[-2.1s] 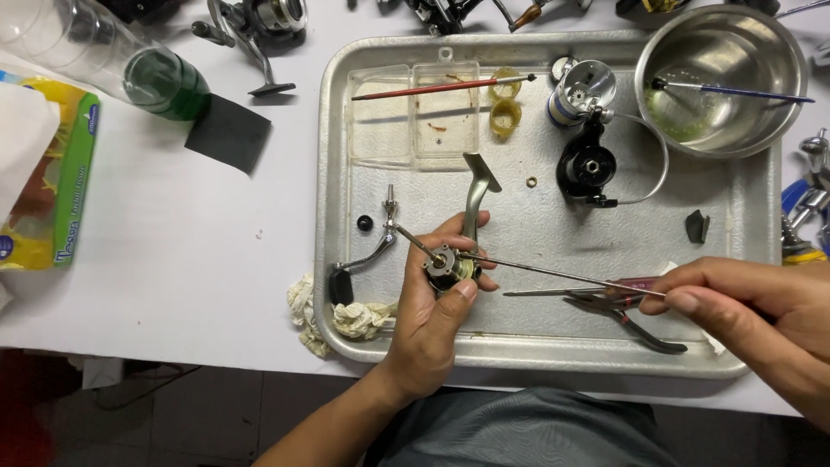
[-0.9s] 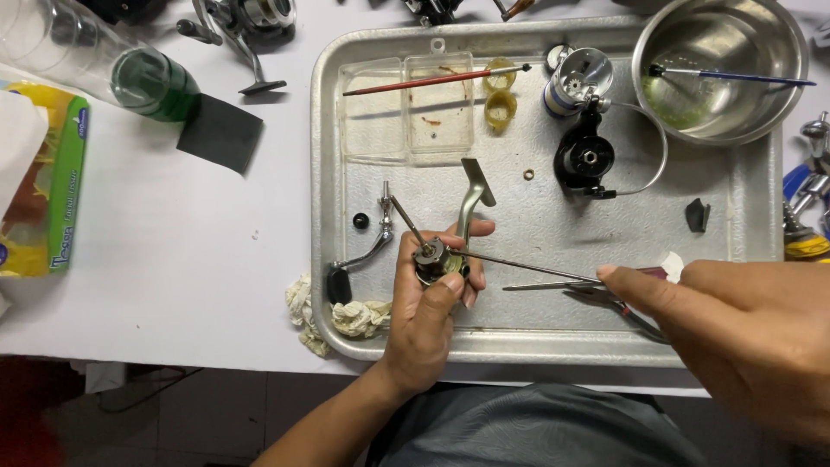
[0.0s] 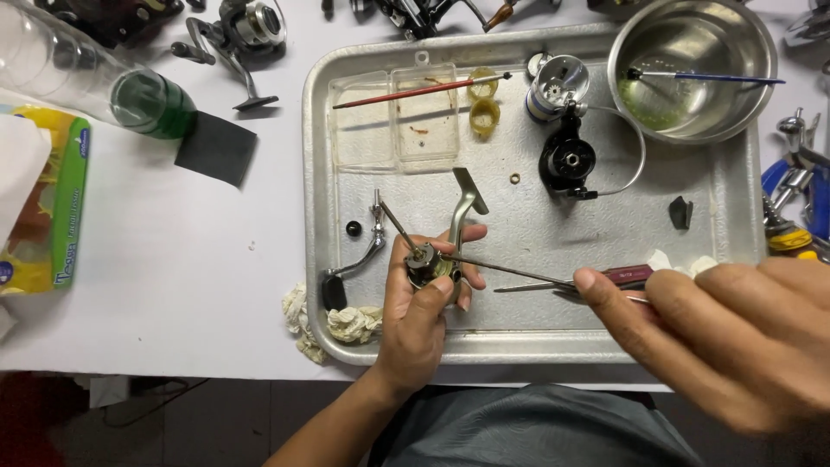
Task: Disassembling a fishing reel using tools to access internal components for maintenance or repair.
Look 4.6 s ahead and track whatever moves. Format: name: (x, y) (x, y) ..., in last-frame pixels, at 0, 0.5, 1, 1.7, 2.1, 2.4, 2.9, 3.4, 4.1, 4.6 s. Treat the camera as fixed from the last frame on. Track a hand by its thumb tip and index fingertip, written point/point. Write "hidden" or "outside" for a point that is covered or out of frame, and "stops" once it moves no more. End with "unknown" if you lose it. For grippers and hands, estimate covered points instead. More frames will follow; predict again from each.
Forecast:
fishing reel body with shaft and foot: (436, 262) (441, 268) (440, 271) (437, 266) (418, 272) (428, 273) (433, 273) (440, 278) (448, 278) (450, 279)
long screwdriver with clear yellowish handle: (571, 284) (576, 291) (554, 299) (562, 288) (621, 247) (605, 254) stops
screwdriver with maroon handle: (604, 278) (604, 278) (604, 278) (604, 278) (604, 278) (604, 278) (582, 291) (603, 289) (581, 292) (583, 292)
left hand: (447, 280)/(450, 257) (452, 288)/(458, 263) (452, 290)/(455, 265) (454, 289)/(455, 259) (431, 293)/(425, 259) (434, 293)/(436, 259) (421, 286)/(437, 261) (438, 293)/(450, 267) (457, 302)/(463, 272) (460, 303)/(466, 273)
right hand: (632, 302)/(586, 268) (628, 310)/(585, 293) (634, 349)/(573, 295) (641, 309)/(570, 273) (647, 251)/(639, 240) (623, 258)/(613, 247) (608, 294)/(605, 276) (682, 307)/(658, 277) (632, 277)/(620, 322) (625, 276)/(613, 325)

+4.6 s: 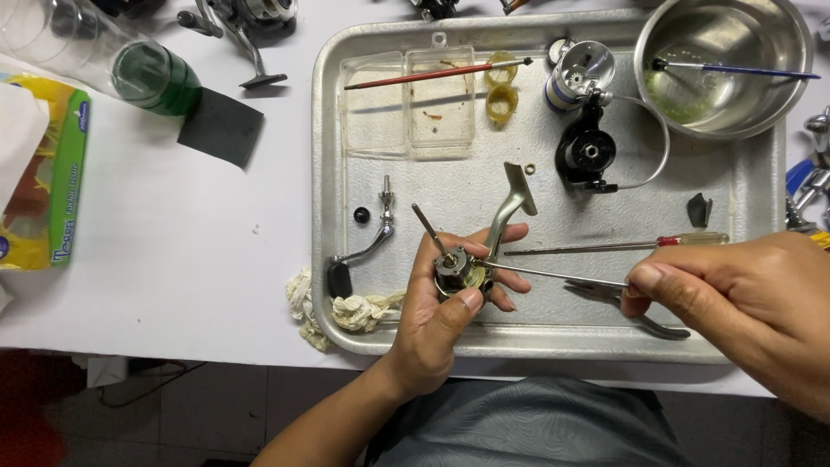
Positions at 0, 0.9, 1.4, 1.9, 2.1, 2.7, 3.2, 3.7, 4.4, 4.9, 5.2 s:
fishing reel body with shaft and foot: (466, 267) (474, 263) (476, 267) (478, 265) (479, 263) (479, 265) (479, 263) (484, 267) (485, 268) (479, 268) (477, 268)
screwdriver with maroon handle: (615, 284) (638, 276) (620, 284) (597, 278) (600, 276) (579, 273) (633, 295) (554, 272) (562, 281) (615, 299) (594, 284)
left hand: (476, 292)/(482, 261) (487, 284)/(489, 254) (493, 291)/(495, 253) (494, 289)/(496, 255) (490, 286)/(495, 256) (494, 291)/(495, 259) (491, 284)/(495, 257) (502, 292)/(506, 261) (502, 294)/(502, 262) (498, 294)/(502, 265) (495, 292)/(496, 264)
right hand: (645, 271)/(628, 320) (626, 276)/(654, 276) (621, 307)/(609, 293) (615, 309)/(591, 282) (603, 289)/(605, 272) (622, 303)/(573, 272) (603, 298)/(558, 274) (619, 310)/(555, 274) (616, 330)/(558, 289) (627, 300)/(589, 311) (619, 314)/(593, 271)

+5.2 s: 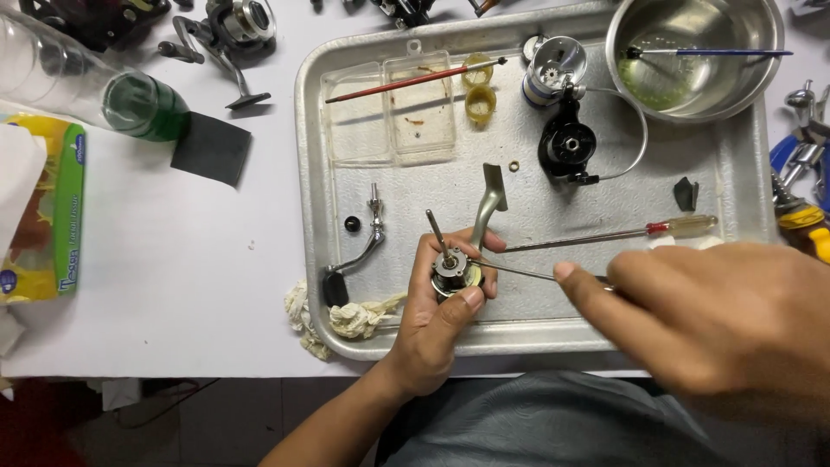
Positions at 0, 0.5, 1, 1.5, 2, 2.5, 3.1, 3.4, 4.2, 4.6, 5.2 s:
screwdriver with maroon handle: (550, 276) (560, 273) (569, 262) (558, 270) (557, 271) (547, 265) (547, 253) (540, 249) (560, 239) (566, 246) (574, 240)
left hand: (476, 290)/(477, 262) (472, 291)/(473, 258) (465, 286)/(464, 255) (464, 282)/(469, 258) (462, 279)/(464, 253) (468, 283)/(470, 259) (462, 280)/(464, 253) (460, 277)/(463, 253) (457, 277)/(462, 250) (461, 277)/(463, 250) (463, 278)/(466, 245)
right hand: (597, 304)/(570, 263) (578, 279)/(557, 286) (570, 287)/(534, 257) (571, 286)/(536, 270) (535, 276)/(569, 266) (566, 282)/(551, 273) (561, 263)/(571, 254) (550, 257)/(574, 243) (579, 239)/(596, 239) (577, 266)/(619, 251) (595, 251)/(600, 243)

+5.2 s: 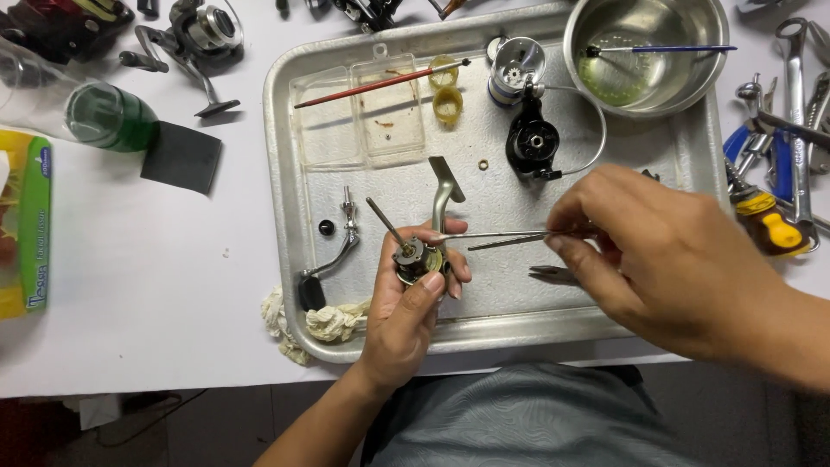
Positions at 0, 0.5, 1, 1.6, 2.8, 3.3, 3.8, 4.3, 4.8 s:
fishing reel body with shaft and foot: (421, 256) (430, 262) (432, 259) (431, 260) (374, 265) (377, 275) (386, 276) (378, 285) (384, 289)
screwdriver with maroon handle: (542, 233) (465, 227) (460, 225) (456, 205) (566, 140) (623, 225) (560, 299) (518, 321) (520, 323)
left hand: (436, 275)/(438, 244) (450, 289)/(435, 216) (439, 281)/(435, 211) (442, 282)/(439, 208) (350, 286)/(388, 231) (341, 288)/(395, 244) (349, 277)/(411, 258) (328, 275)/(405, 280) (338, 286)/(410, 280)
right hand: (562, 244)/(567, 236) (445, 254)/(445, 263) (445, 245)/(450, 250) (447, 246)/(444, 243) (539, 176)/(555, 162) (649, 251)/(631, 224) (598, 315)/(569, 306) (541, 321)/(524, 328) (536, 307)/(530, 357)

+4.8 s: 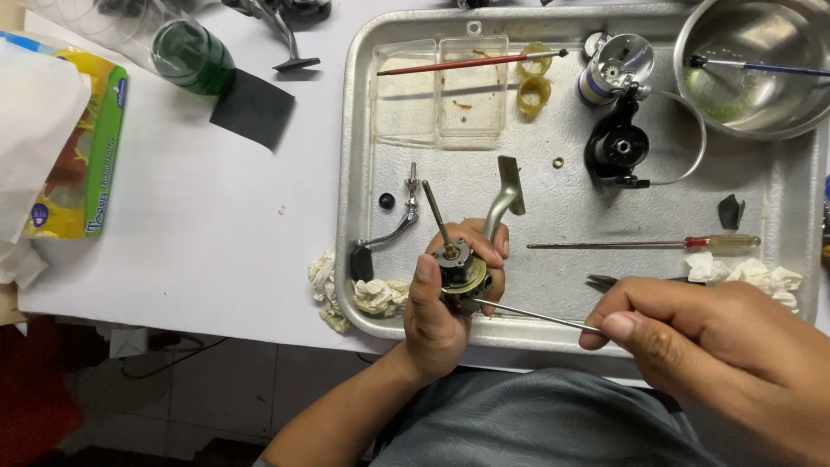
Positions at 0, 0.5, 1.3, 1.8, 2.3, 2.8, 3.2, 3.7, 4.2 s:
fishing reel body with shaft and foot: (464, 269) (462, 266) (463, 252) (466, 249) (467, 247) stops
screwdriver with maroon handle: (586, 328) (566, 332) (576, 288) (596, 285) (603, 273) (605, 268) stops
left hand: (421, 258)/(490, 265) (427, 259)/(486, 264) (426, 245)/(486, 244) (427, 242)/(488, 245) (432, 242)/(484, 243) (442, 241)/(490, 241) stops
right hand: (610, 315)/(589, 364) (589, 346)/(560, 357) (628, 312)/(592, 271) (631, 303)/(618, 290) (590, 293)/(631, 253) (610, 279)/(642, 265) (607, 275)/(638, 267) (606, 287)/(624, 253) (602, 284)/(639, 263)

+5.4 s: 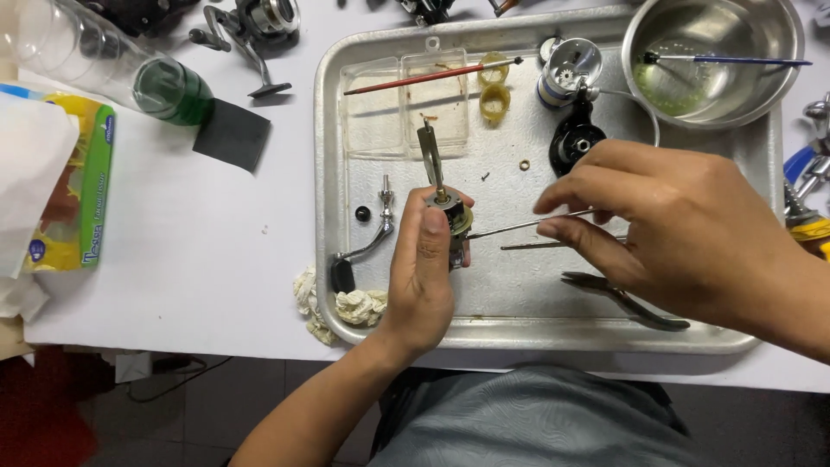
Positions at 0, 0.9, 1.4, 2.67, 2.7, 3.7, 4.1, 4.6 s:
fishing reel body with shaft and foot: (450, 218) (470, 201) (478, 181) (349, 257) (345, 254) (375, 275) (387, 282) (390, 283)
screwdriver with maroon handle: (571, 214) (550, 197) (552, 180) (579, 347) (573, 356) (573, 292) (571, 302) (572, 309)
left hand: (435, 212)/(467, 208) (460, 204)/(478, 184) (478, 183)/(485, 179) (289, 249)/(364, 235) (289, 248)/(365, 237) (320, 258)/(387, 252) (335, 272)/(401, 260) (346, 278)/(409, 261)
right hand: (545, 225)/(546, 210) (488, 220)/(487, 224) (498, 199)/(498, 204) (549, 335)/(544, 333) (544, 350)/(538, 353) (599, 309)/(565, 278) (596, 287)/(557, 317) (586, 286)/(548, 335)

